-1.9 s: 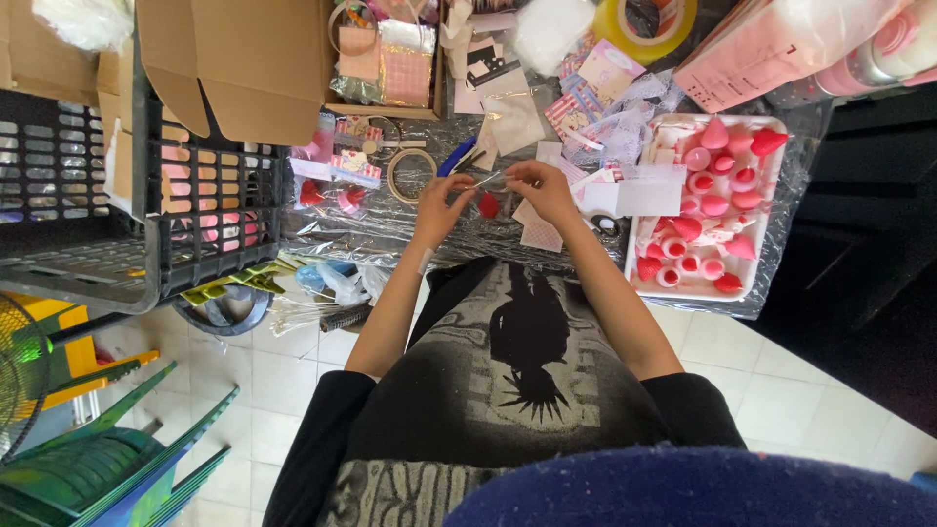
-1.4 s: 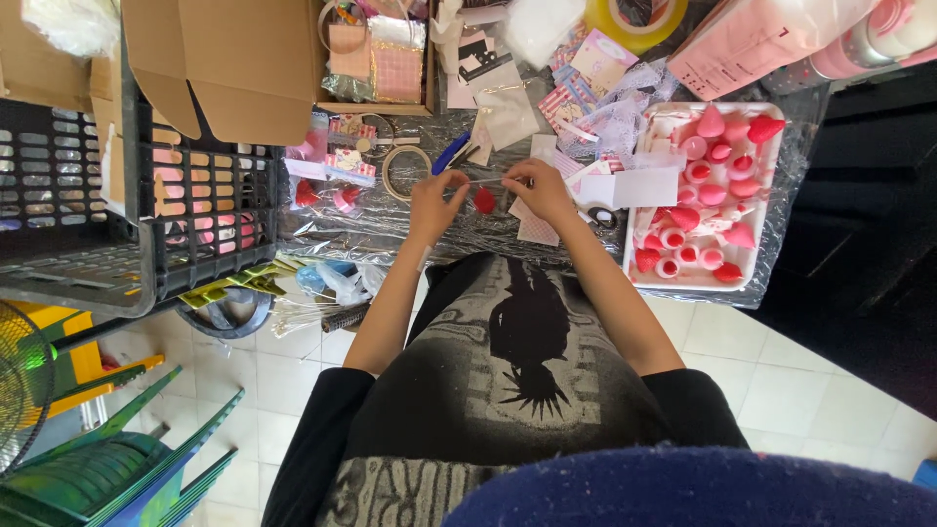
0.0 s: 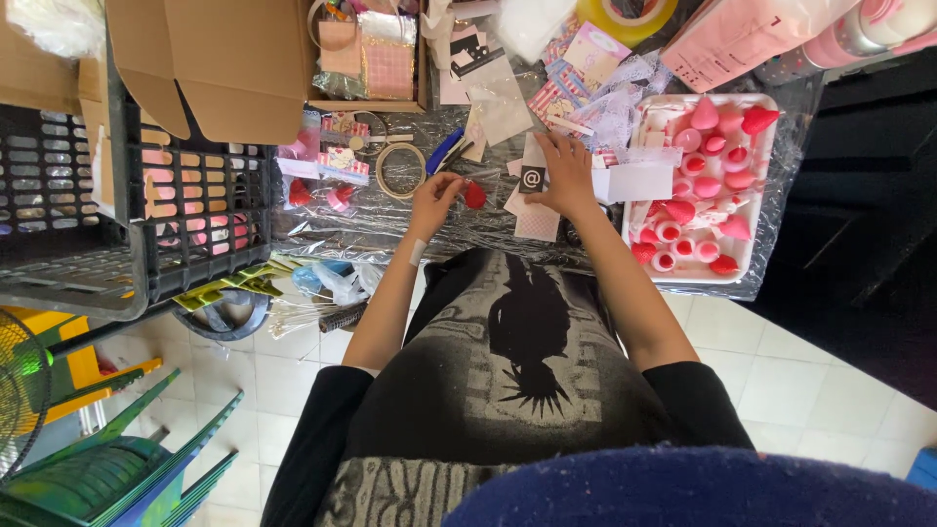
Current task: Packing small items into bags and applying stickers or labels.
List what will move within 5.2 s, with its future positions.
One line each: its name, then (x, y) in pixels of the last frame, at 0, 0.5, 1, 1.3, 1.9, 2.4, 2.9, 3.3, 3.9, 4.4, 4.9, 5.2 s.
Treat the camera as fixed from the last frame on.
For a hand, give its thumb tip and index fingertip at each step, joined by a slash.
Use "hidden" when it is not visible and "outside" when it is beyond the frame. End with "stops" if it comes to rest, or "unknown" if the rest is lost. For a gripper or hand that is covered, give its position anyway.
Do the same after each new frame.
small clear bag with a red strawberry-shaped item: (474, 193) (477, 196) (480, 198) (485, 203) (495, 204) stops
black card with a white @ symbol: (531, 179) (535, 180) (538, 166) (528, 167) (514, 177) (511, 177) (511, 173) (510, 176) (503, 175) (499, 177) (494, 176) (492, 176)
left hand: (459, 181)/(463, 180) (461, 183)/(464, 180) (478, 180)/(476, 176) (485, 185)/(486, 180) (491, 182)/(489, 179) (493, 182)/(491, 180) (491, 181)/(492, 182) (487, 184)/(484, 187) (484, 183)/(486, 174) (488, 187)/(486, 173) (485, 180)/(479, 172) (483, 180)/(477, 175)
right hand: (527, 203)/(537, 134) (528, 198)/(540, 138) (524, 174)/(536, 155) (519, 178)/(526, 160) (507, 190)/(516, 182) (507, 188)/(514, 180) (506, 184)/(512, 177) (504, 186)/(510, 175) (498, 187)/(502, 172) (492, 188)/(503, 175) (516, 180)/(519, 171) (512, 178)/(514, 172)

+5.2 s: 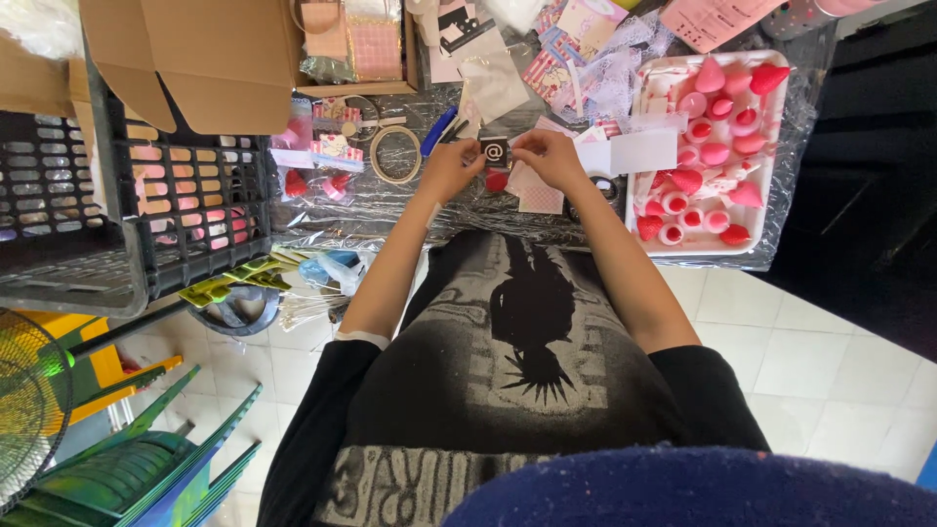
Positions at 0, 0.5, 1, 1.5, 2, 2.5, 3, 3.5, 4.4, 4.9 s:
black card with a white @ symbol: (493, 152) (500, 150) (503, 143) (506, 141) (509, 137) (518, 124) (509, 123) (509, 123) (515, 130) (501, 138)
right hand: (515, 154)/(517, 148) (508, 154)/(515, 144) (511, 145)/(519, 140) (513, 143)/(521, 138) (516, 140)/(521, 137) (526, 128)/(530, 124) (502, 172)/(503, 161) (501, 171)/(504, 164) (511, 126)/(511, 110) (504, 137)/(508, 123)

